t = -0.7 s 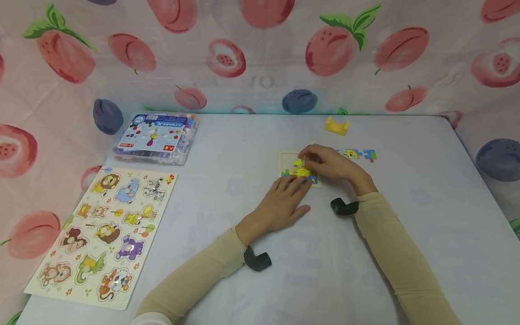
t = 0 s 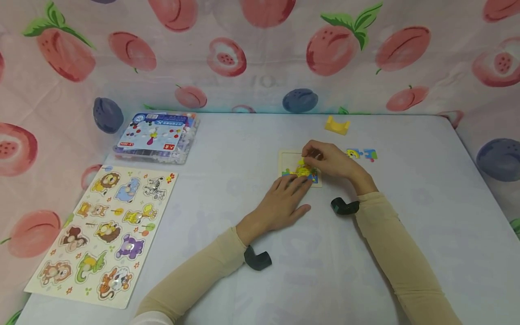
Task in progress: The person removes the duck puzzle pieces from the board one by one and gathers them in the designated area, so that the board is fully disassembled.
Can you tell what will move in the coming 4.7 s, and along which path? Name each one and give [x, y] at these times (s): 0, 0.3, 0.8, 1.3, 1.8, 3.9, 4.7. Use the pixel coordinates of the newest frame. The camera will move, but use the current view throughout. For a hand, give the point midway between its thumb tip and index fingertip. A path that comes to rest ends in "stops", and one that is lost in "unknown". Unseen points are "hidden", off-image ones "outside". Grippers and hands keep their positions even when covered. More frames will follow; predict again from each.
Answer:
yellow duck body puzzle piece: [302, 169] [302, 167] [308, 164] [320, 157] [332, 158] [355, 169] [354, 172]
right hand: [305, 159] [306, 158] [313, 154] [325, 149] [335, 150] [353, 159] [327, 156]

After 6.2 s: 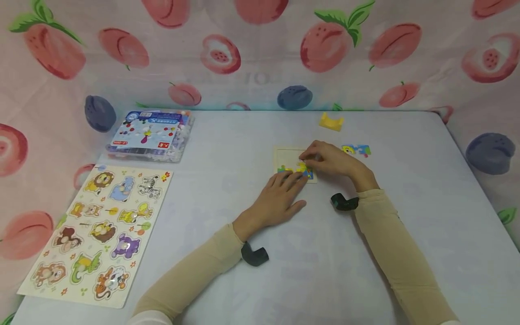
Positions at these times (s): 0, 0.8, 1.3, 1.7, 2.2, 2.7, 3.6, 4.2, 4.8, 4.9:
pink and yellow edge puzzle piece: [306, 165] [306, 165] [306, 165] [308, 163] [321, 160] [334, 157] [352, 159] [361, 160] [368, 163] [368, 163]
right hand: [304, 161] [305, 161] [304, 163] [307, 162] [319, 156] [334, 151] [354, 152] [361, 154] [365, 156] [365, 156]

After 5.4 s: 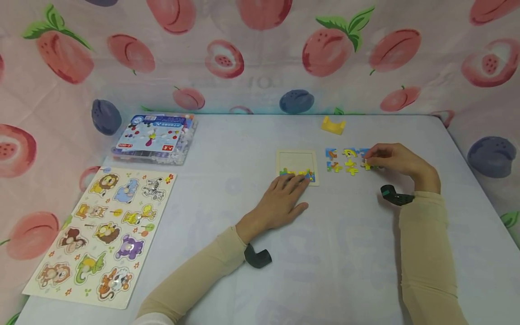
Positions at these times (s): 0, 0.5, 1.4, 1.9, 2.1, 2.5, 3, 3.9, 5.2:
right hand: [366, 160] [366, 161] [366, 162] [362, 154] [351, 152] [325, 157] [300, 168] [287, 173] [288, 171]

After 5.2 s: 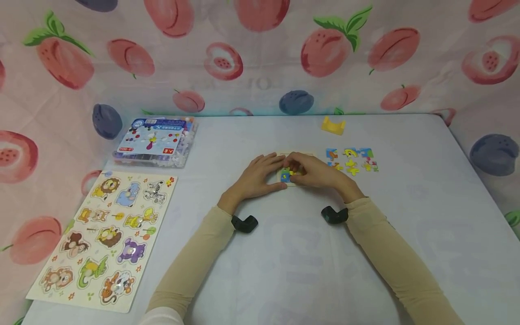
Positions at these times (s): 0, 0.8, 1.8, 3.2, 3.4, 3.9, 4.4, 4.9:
green and blue corner puzzle piece: [286, 175] [289, 174] [315, 170] [335, 181] stops
right hand: [288, 172] [294, 170] [317, 164] [336, 175] [336, 175] [335, 176] [335, 175] [326, 175]

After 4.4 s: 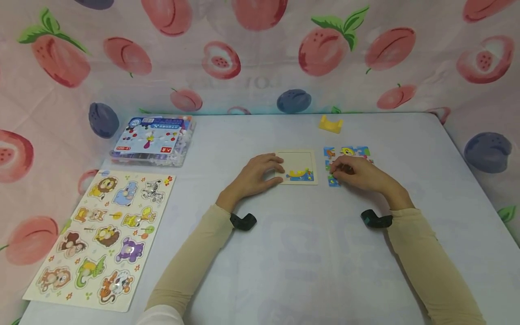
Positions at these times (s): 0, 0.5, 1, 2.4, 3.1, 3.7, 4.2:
right hand: [333, 174] [324, 173] [304, 172] stops

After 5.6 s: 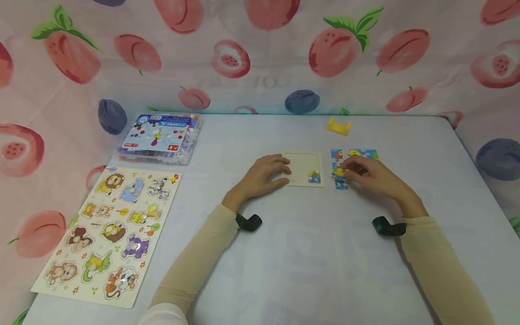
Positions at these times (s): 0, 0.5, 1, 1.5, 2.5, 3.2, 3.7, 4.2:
yellow and blue edge puzzle piece: [341, 174] [351, 178] [360, 182] [359, 182] [359, 184] hidden hidden hidden
right hand: [343, 172] [354, 176] [363, 181] [362, 180] [350, 175] [325, 172] [311, 175] [310, 179]

